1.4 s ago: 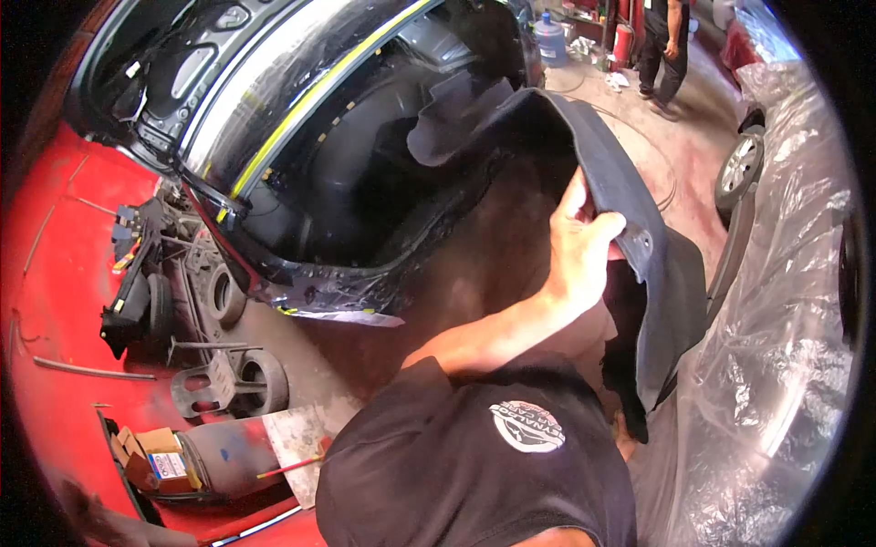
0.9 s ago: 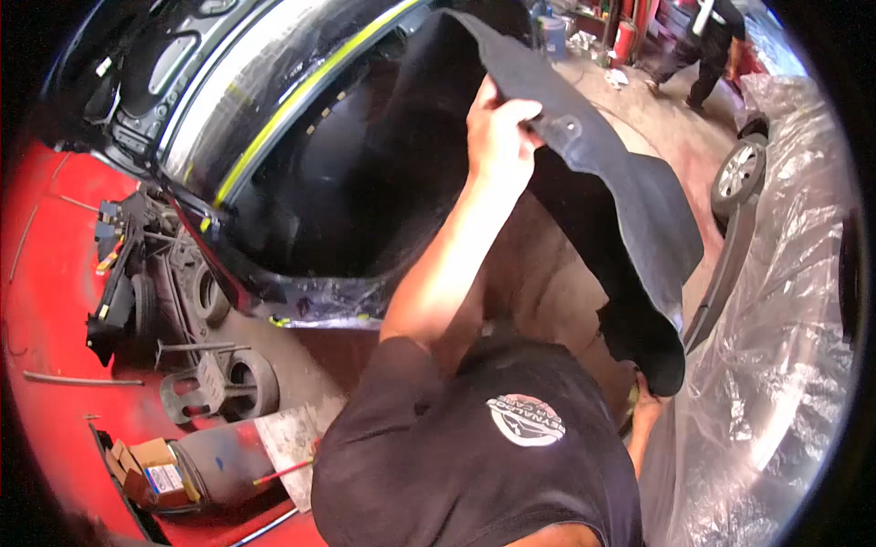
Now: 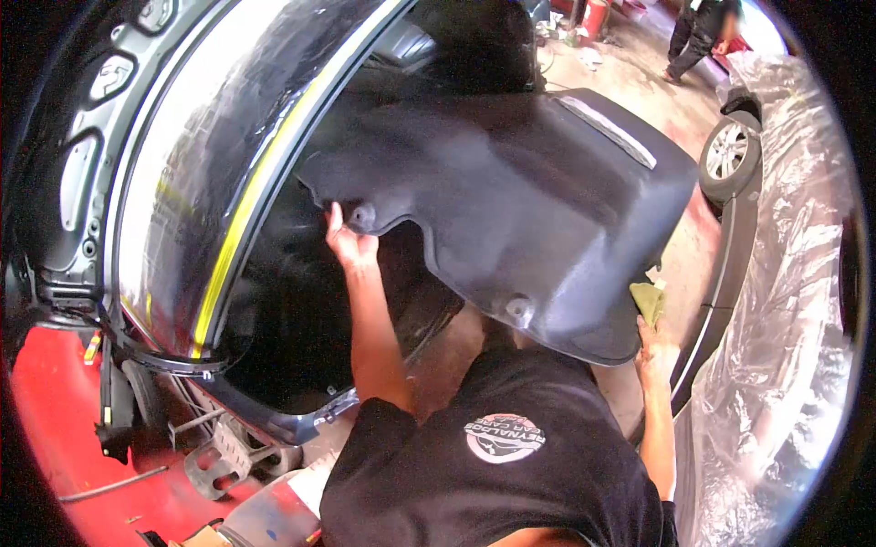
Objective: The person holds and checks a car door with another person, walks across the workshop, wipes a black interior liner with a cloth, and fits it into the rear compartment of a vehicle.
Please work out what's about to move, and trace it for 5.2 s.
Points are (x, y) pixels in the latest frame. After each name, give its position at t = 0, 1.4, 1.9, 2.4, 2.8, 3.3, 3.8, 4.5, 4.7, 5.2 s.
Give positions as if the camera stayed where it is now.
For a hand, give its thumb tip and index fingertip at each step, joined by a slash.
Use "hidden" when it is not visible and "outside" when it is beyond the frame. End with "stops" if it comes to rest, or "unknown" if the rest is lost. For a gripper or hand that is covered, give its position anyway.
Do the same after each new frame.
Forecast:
dark grey molded trunk liner: (513, 212) (424, 119) (428, 98) (433, 100) (440, 80) (433, 81) (442, 47) (460, 40) (458, 50) (461, 61)
yellow-green cloth: (647, 301) (509, 139) (498, 119) (489, 105) (487, 77) (478, 87) (466, 66) (512, 93) (501, 108) (476, 122)
left hand: (333, 207)/(339, 194) (257, 175)/(263, 164) (258, 171)/(264, 162) (261, 155)/(268, 149) (264, 145)/(270, 140) (279, 116)/(286, 111) (380, 40)/(386, 38) (422, 18)/(406, 29) (404, 22)/(420, 25) (406, 24)/(420, 27)
right hand: (650, 341)/(644, 318) (519, 168)/(517, 160) (511, 142)/(503, 128) (496, 124)/(496, 117) (489, 98)/(492, 92) (478, 102)/(480, 98) (461, 59)/(469, 55) (510, 100)/(511, 92) (496, 118)/(506, 107) (462, 132)/(467, 123)

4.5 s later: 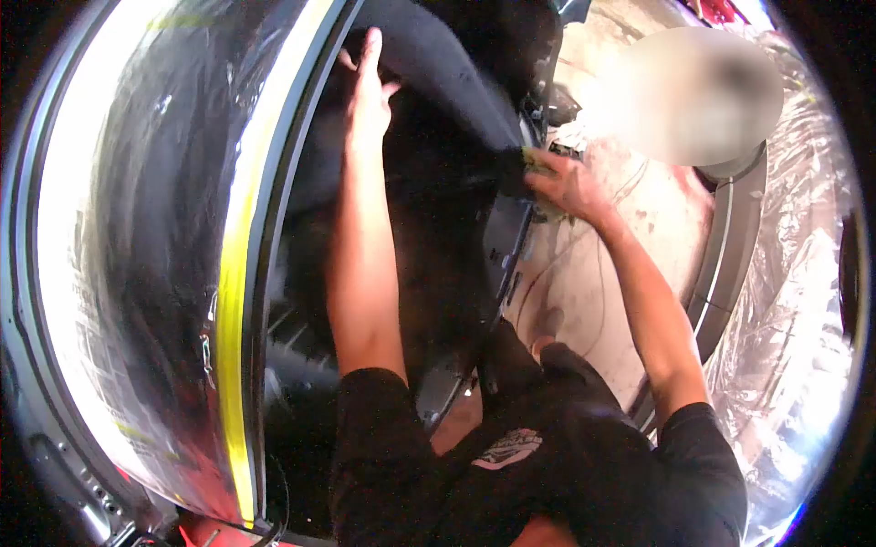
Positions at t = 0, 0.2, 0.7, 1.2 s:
dark grey molded trunk liner: (445, 71) (440, 85) (445, 102) (426, 114)
yellow-green cloth: (534, 161) (512, 176) (474, 192) (444, 209)
left hand: (371, 39)/(340, 50) (336, 50)/(364, 38) (342, 61)/(366, 47) (405, 96)/(341, 59)
right hand: (533, 178)/(531, 157) (507, 197)/(519, 173) (456, 214)/(460, 196) (419, 224)/(424, 207)

